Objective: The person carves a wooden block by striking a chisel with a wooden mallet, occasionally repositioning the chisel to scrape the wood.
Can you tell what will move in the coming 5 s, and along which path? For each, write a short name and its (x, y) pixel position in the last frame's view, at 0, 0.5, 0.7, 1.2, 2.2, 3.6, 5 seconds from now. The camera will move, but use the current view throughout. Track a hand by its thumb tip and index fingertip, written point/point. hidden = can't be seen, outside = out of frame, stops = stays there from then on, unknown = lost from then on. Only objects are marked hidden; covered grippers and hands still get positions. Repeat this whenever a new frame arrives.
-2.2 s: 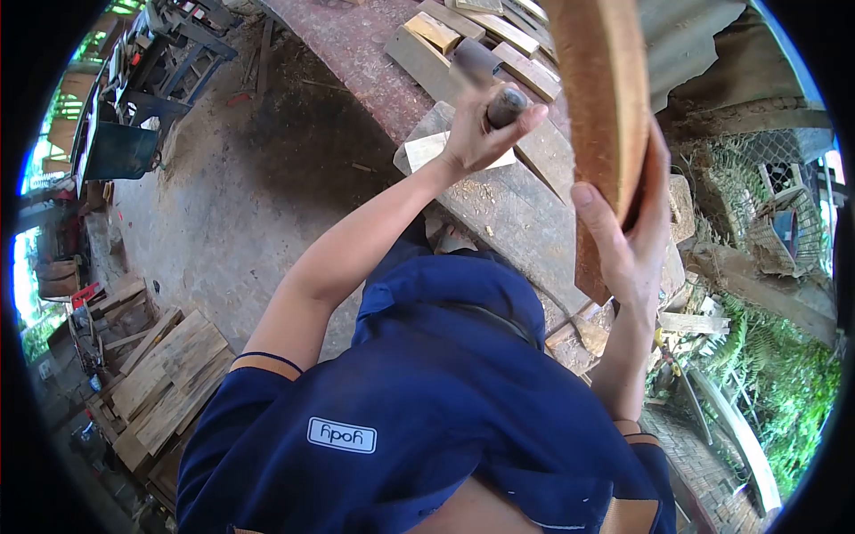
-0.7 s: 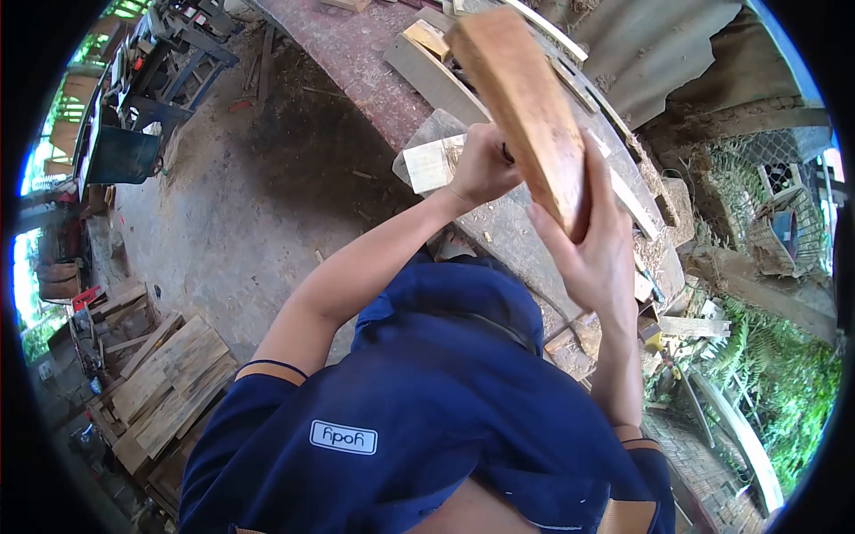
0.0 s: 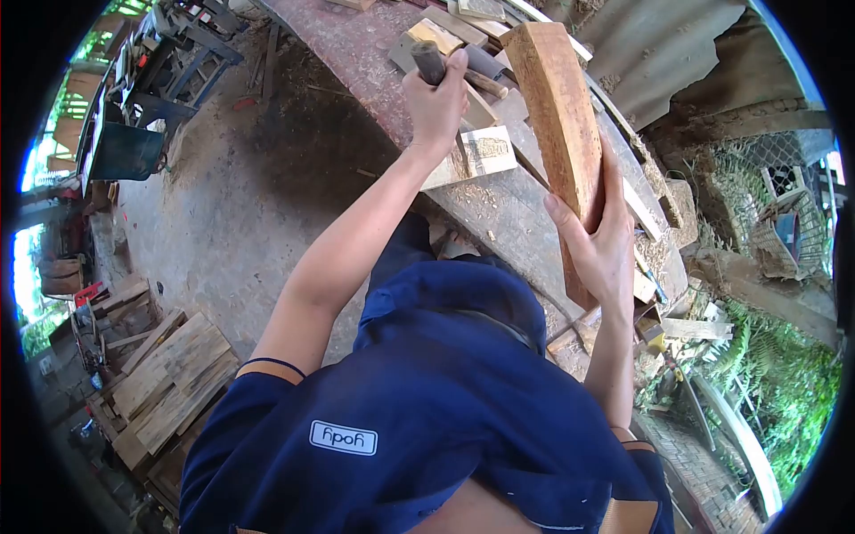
wooden-handled chisel: (432, 69) (513, 124) (529, 158) (467, 78) (526, 154) (412, 139) (413, 150)
long brown wooden club mallet: (565, 140) (637, 132) (555, 130) (586, 141) (625, 130) (564, 149) (560, 192)
left hand: (466, 58)/(456, 82) (540, 122)/(531, 128) (556, 161)/(551, 151) (501, 71)/(488, 98) (545, 157)/(529, 156) (430, 138)/(414, 126) (443, 151)/(442, 150)
right hand: (552, 200)/(605, 134) (592, 201)/(659, 133) (560, 214)/(608, 138) (563, 206)/(621, 142) (586, 211)/(662, 144) (549, 207)/(606, 147) (528, 238)/(596, 192)

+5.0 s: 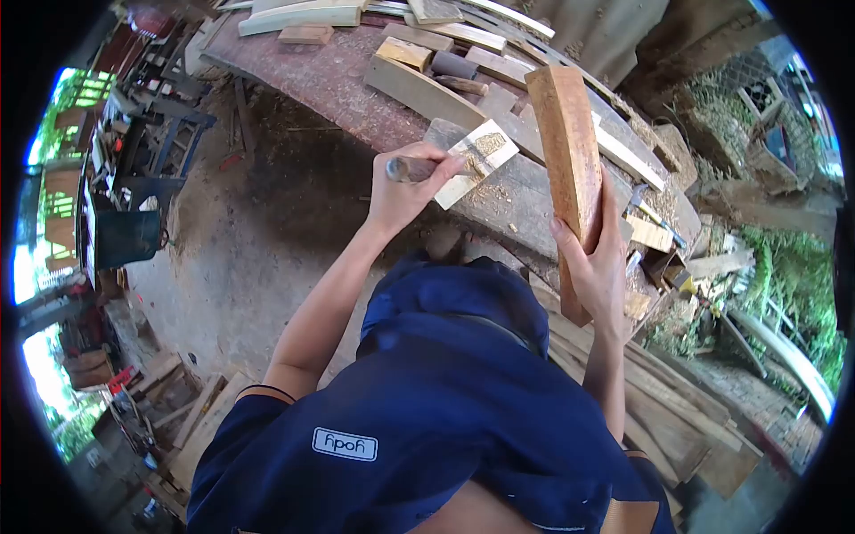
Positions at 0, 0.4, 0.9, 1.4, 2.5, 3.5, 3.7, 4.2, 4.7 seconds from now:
wooden-handled chisel: (427, 168) (470, 229) (408, 204) (408, 148) (425, 166) (468, 269) (459, 259) (466, 226) (463, 194)
long brown wooden club mallet: (572, 174) (583, 191) (568, 251) (551, 284) (568, 265) (610, 293) (601, 274) (525, 221) (493, 222)
left hand: (456, 163)/(453, 162) (501, 223)/(484, 220) (447, 193)/(442, 185) (410, 141)/(404, 128) (456, 169)/(443, 166) (494, 277)/(477, 260) (488, 262)/(466, 250) (487, 235)/(474, 225) (492, 210)/(483, 202)
right hand: (555, 222)/(602, 165) (545, 245)/(617, 197) (514, 290)/(586, 268) (500, 315)/(570, 301) (524, 294)/(589, 274) (526, 324)/(610, 310) (516, 313)/(595, 293) (460, 297)/(550, 252) (454, 285)/(529, 235)

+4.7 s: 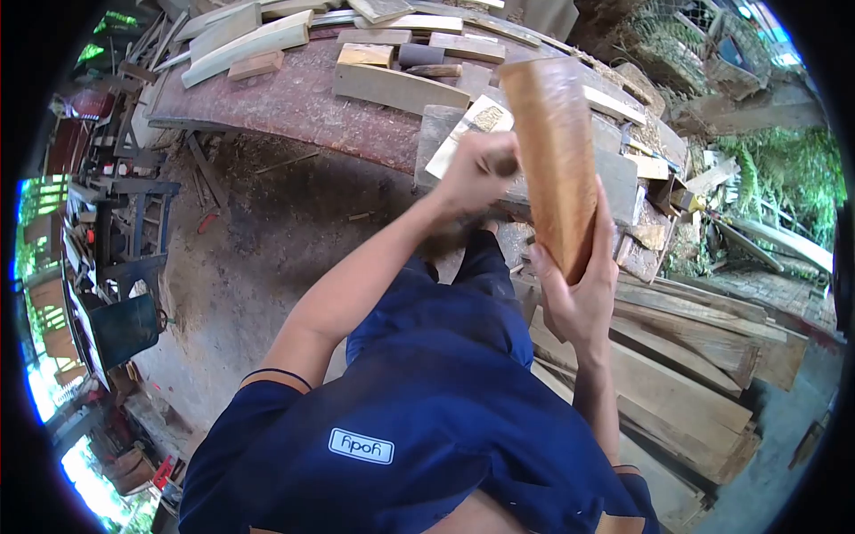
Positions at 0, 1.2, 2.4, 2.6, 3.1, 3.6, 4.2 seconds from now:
wooden-handled chisel: (497, 163) hidden (514, 174) (523, 187) (451, 95) (528, 187) (463, 99)
long brown wooden club mallet: (558, 174) (519, 191) (550, 165) (615, 168) (589, 178) (597, 164) (593, 180)
left hand: (531, 171)/(519, 166) (530, 208)/(521, 192) (550, 175)/(527, 181) (547, 187)/(532, 178) (496, 81)/(475, 115) (549, 176)/(535, 177) (501, 87)/(485, 118)
right hand: (535, 249)/(596, 176) (524, 273)/(571, 190) (539, 252)/(601, 174) (562, 253)/(647, 193) (558, 233)/(623, 182) (554, 246)/(625, 186) (560, 238)/(623, 189)

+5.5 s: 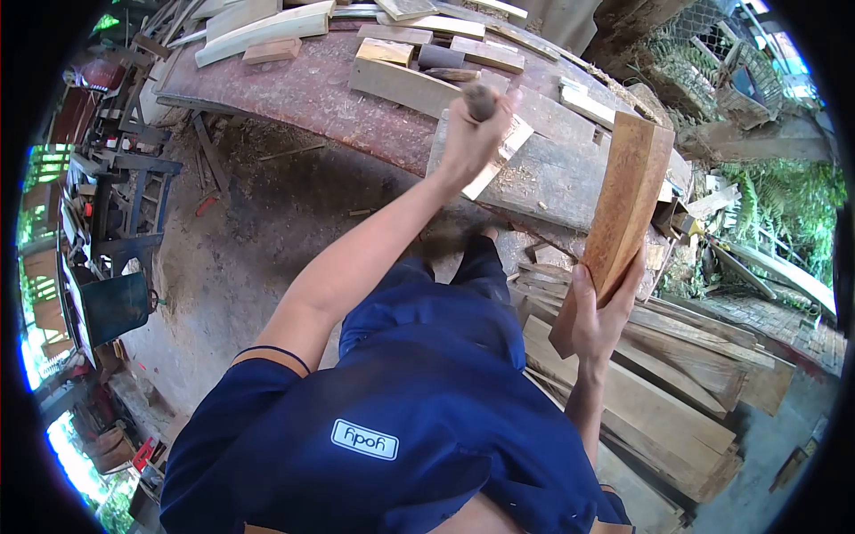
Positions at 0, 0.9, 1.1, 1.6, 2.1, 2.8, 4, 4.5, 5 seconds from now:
wooden-handled chisel: (480, 104) (549, 226) (525, 160) (514, 141) (534, 205) (508, 137) (531, 156) (537, 208) (475, 99)
long brown wooden club mallet: (623, 214) (642, 240) (591, 206) (609, 203) (625, 217) (631, 211) (655, 215) (581, 202) (601, 211)
left hand: (516, 97)/(502, 125) (558, 227)/(554, 216) (555, 160)/(544, 170) (548, 136)/(525, 156) (556, 208)/(550, 194) (548, 131)/(526, 152) (566, 158)/(542, 164) (567, 210)/(553, 203) (515, 90)/(500, 114)
right hand: (581, 266)/(640, 232) (576, 290)/(655, 257) (556, 264)/(620, 218) (568, 260)/(631, 222) (547, 272)/(634, 232) (591, 251)/(644, 224) (595, 270)/(664, 237) (548, 273)/(617, 218) (566, 262)/(627, 223)

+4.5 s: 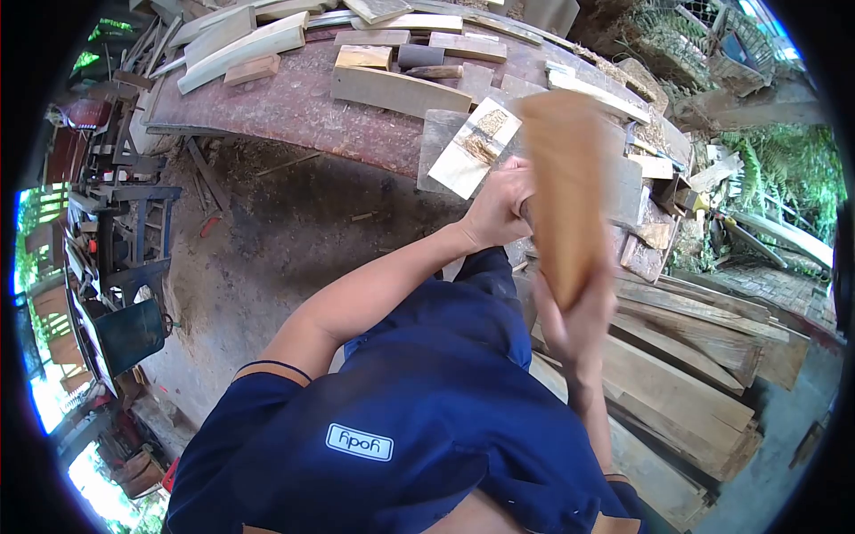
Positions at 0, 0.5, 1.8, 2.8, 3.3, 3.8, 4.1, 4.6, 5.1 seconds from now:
wooden-handled chisel: (526, 208) (449, 102) (459, 124) (455, 110) (523, 182) (500, 154) (469, 118) (520, 208) (467, 113)
long brown wooden club mallet: (569, 200) (593, 206) (607, 200) (594, 202) (669, 219) (569, 200) (603, 210) (563, 213) (591, 208)
left hand: (557, 208)/(542, 202) (490, 88)/(478, 114) (500, 108)/(483, 133) (494, 96)/(483, 124) (551, 181)/(533, 177) (530, 144)/(522, 160) (505, 106)/(492, 128) (555, 205)/(534, 202) (507, 100)/(491, 128)
right hand: (541, 276)/(609, 216) (561, 263)/(622, 216) (570, 253)/(629, 210) (561, 258)/(622, 210) (581, 288)/(660, 245) (539, 261)/(606, 204) (567, 261)/(626, 219) (536, 286)/(593, 223) (552, 269)/(615, 217)

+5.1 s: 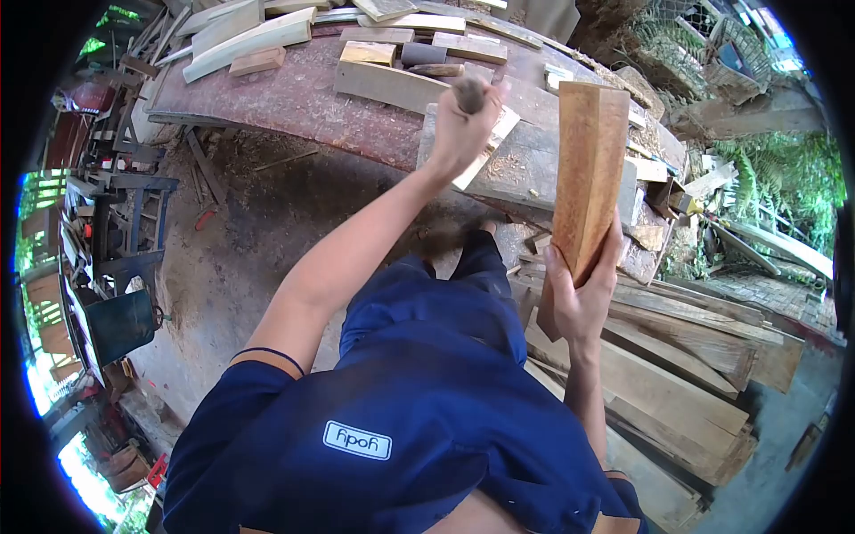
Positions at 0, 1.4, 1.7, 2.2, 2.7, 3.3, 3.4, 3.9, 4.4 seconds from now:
wooden-handled chisel: (469, 99) (483, 105) (532, 184) (488, 110) (474, 108) (493, 159) (481, 134) (460, 86) (433, 89)
long brown wooden club mallet: (586, 190) (589, 184) (604, 180) (591, 181) (605, 173) (531, 144) (551, 151) (570, 177) (575, 182)
left hand: (508, 88)/(491, 115) (520, 98)/(505, 122) (554, 178)/(541, 176) (528, 113)/(507, 129) (515, 100)/(497, 121) (530, 154)/(523, 146) (512, 125)/(508, 127) (497, 77)/(481, 98) (421, 36)/(414, 49)
right hand: (549, 249)/(610, 199) (554, 236)/(617, 193) (547, 255)/(622, 207) (562, 230)/(616, 189) (558, 238)/(623, 192) (516, 221)/(578, 151) (529, 213)/(590, 155) (544, 225)/(604, 177) (552, 228)/(605, 182)

